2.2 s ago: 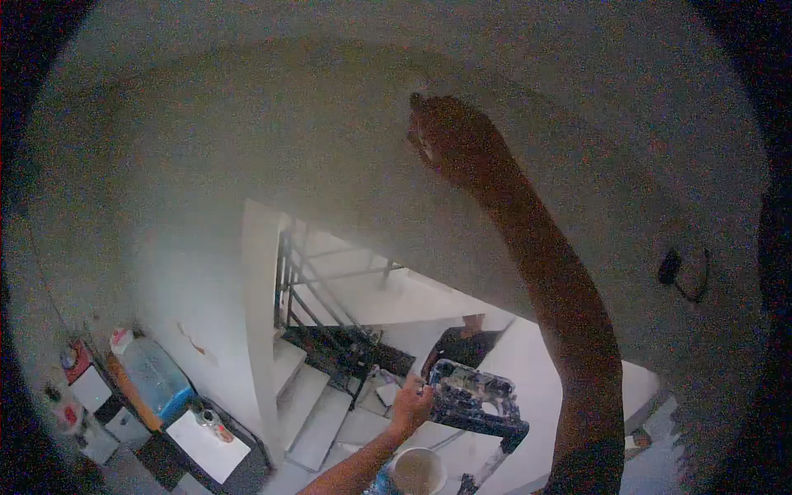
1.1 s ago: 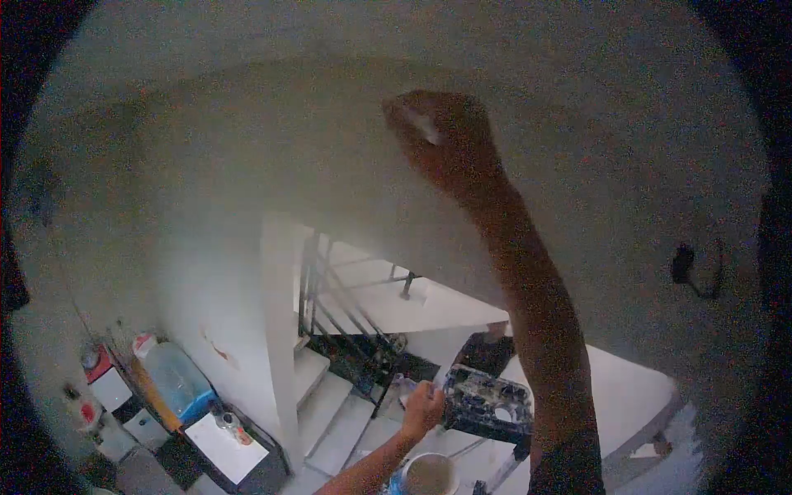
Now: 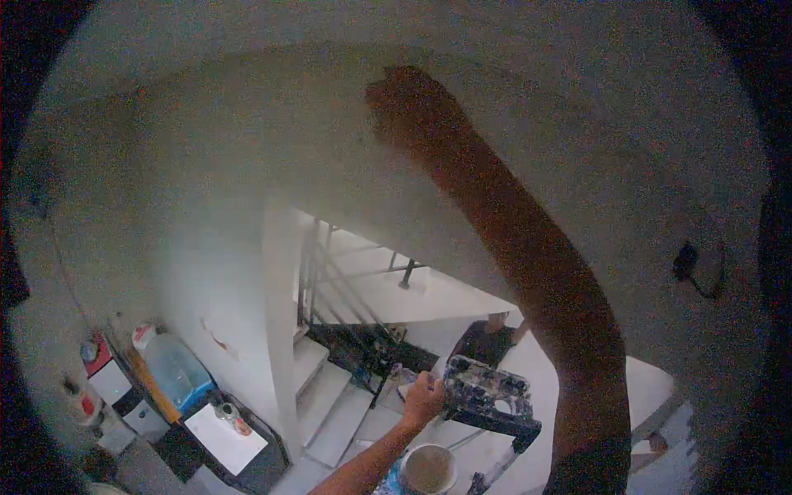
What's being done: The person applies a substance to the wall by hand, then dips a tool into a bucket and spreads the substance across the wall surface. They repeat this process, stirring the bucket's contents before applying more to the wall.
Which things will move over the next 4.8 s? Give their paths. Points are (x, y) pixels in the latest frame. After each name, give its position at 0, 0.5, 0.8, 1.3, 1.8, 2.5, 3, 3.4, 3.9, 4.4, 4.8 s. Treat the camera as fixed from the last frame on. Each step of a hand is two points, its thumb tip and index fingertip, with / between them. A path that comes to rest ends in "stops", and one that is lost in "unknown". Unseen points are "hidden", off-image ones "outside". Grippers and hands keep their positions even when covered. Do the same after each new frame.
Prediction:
paintbrush with pale handle: (375, 109) (384, 102) (416, 98) (453, 71) (464, 82) (391, 56) (544, 339) (458, 469) (427, 461) (442, 467) (446, 474)
right hand: (383, 108)/(381, 98) (394, 109)/(400, 101) (412, 104)/(422, 94) (432, 104)/(444, 97) (453, 89)/(468, 72) (377, 90)/(388, 69) (549, 339)/(554, 329) (463, 474)/(458, 476) (423, 473)/(426, 470) (448, 466)/(445, 469) (464, 484)/(458, 482)

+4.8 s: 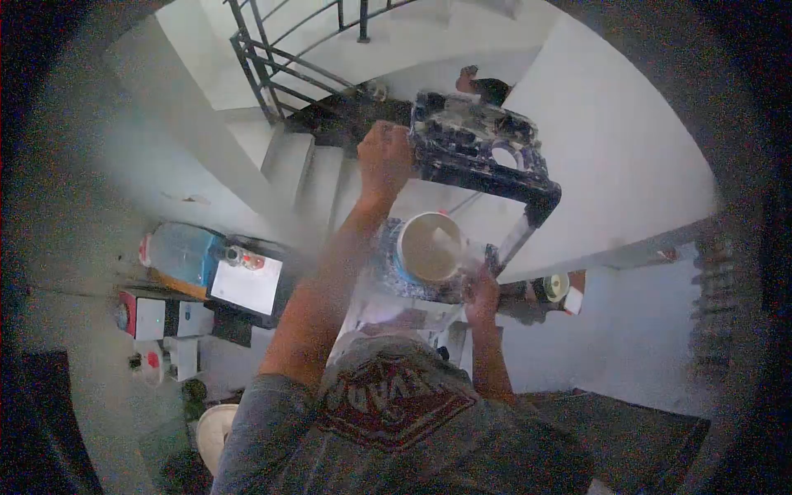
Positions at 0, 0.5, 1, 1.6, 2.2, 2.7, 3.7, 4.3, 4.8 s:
paintbrush with pale handle: (458, 254) (507, 211) hidden hidden hidden hidden hidden hidden hidden
left hand: (404, 128)/(402, 131) (405, 140)/(394, 134) (401, 142)/(393, 140) (395, 136)/(389, 138) (399, 136)/(391, 139) (399, 139)/(391, 144) (405, 141)/(399, 147) (412, 143)/(402, 143) (405, 137)/(397, 142)
right hand: (482, 268)/(474, 263) (529, 256)/(523, 234) unknown

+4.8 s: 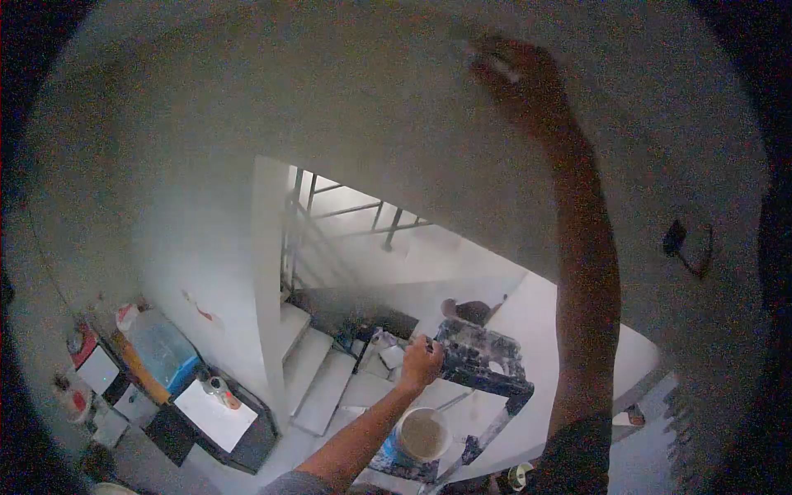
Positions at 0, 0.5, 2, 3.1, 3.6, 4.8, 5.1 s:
paintbrush with pale handle: (480, 54) (484, 77) (426, 171) (386, 226) (447, 247) (452, 278) (516, 282)
right hand: (472, 67)/(477, 48) (474, 97)/(476, 79) (418, 212)/(422, 182) (390, 278)/(392, 253) (448, 297)/(454, 280) (453, 320)/(464, 299) (501, 322)/(510, 302)

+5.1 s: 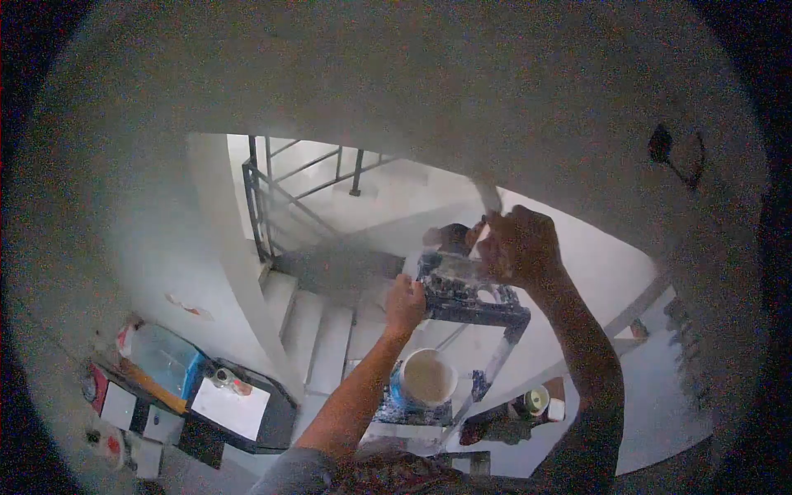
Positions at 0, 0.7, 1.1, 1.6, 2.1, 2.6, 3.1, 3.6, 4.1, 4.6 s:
paintbrush with pale handle: (491, 203) (475, 182) (468, 198) (490, 238) (554, 232) (557, 208) (549, 216) (557, 245) (502, 295) (426, 369)
left hand: (418, 283)/(412, 284) (419, 285)/(415, 287) (417, 281)/(415, 286) (418, 279)/(415, 282) (425, 281)/(419, 283) (428, 276)/(419, 276) (422, 271)/(419, 278) (421, 276)/(415, 279) (423, 277)/(416, 280) (413, 267)/(406, 268)
right hand: (481, 250)/(488, 226) (466, 226)/(483, 207) (448, 240)/(465, 229) (472, 247)/(485, 239) (549, 255)/(545, 250) (548, 230)/(559, 218) (548, 232)/(550, 234) (561, 263)/(558, 267) (520, 311)/(519, 308) (418, 382)/(427, 379)

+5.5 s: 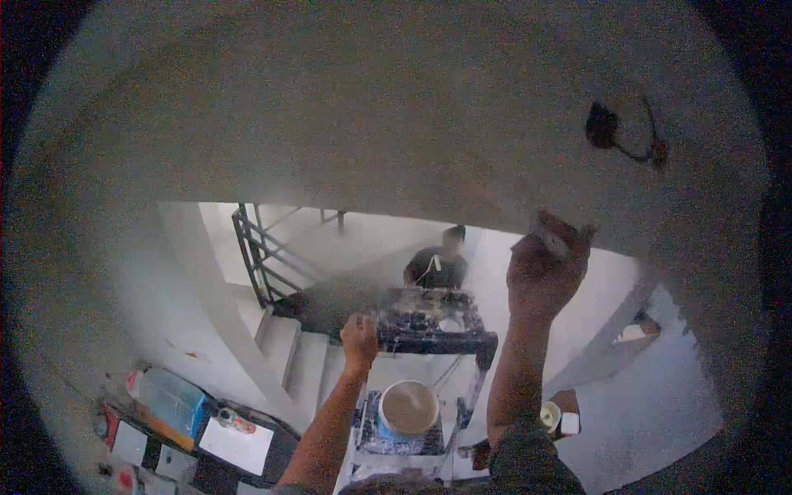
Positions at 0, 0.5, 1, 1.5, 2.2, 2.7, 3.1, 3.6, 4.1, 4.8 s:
paintbrush with pale handle: (525, 208) (447, 160) (439, 171) (412, 399) (428, 403) (429, 415) (462, 382) (492, 159) (466, 150) (449, 203)
right hand: (590, 232)/(553, 228) (442, 193)/(448, 182) (439, 200)/(447, 200) (410, 405)/(410, 398) (434, 405)/(438, 401) (454, 406)/(445, 414) (499, 386)/(477, 385) (525, 199)/(506, 178) (456, 180)/(460, 167) (451, 198)/(456, 199)

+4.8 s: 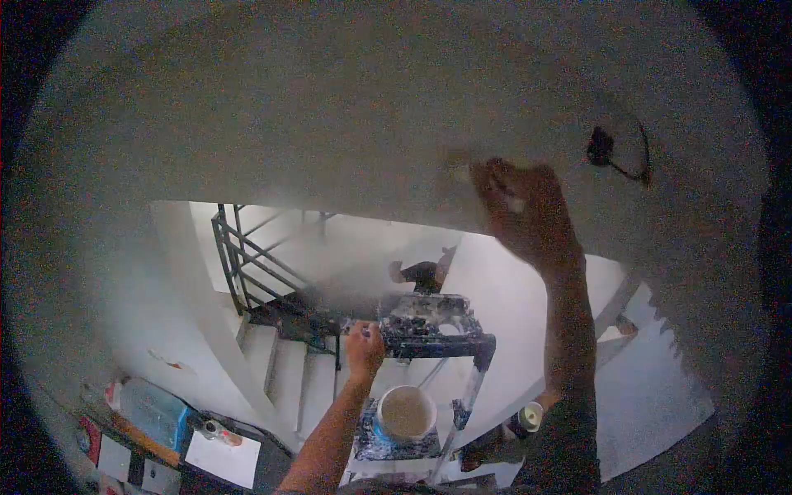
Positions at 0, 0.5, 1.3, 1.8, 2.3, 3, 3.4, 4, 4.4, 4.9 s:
paintbrush with pale handle: (478, 176) (482, 201) (506, 137) (483, 89) (486, 93) (456, 35) (430, 42) (397, 38) (395, 23) (380, 47)
right hand: (482, 170)/(483, 174) (487, 208)/(493, 214) (513, 150)/(519, 159) (484, 115)/(491, 104) (493, 92)/(495, 92) (458, 44)/(463, 37) (438, 40)/(450, 20) (363, 4)/outside (399, 37)/(408, 17) (397, 74)/(392, 53)

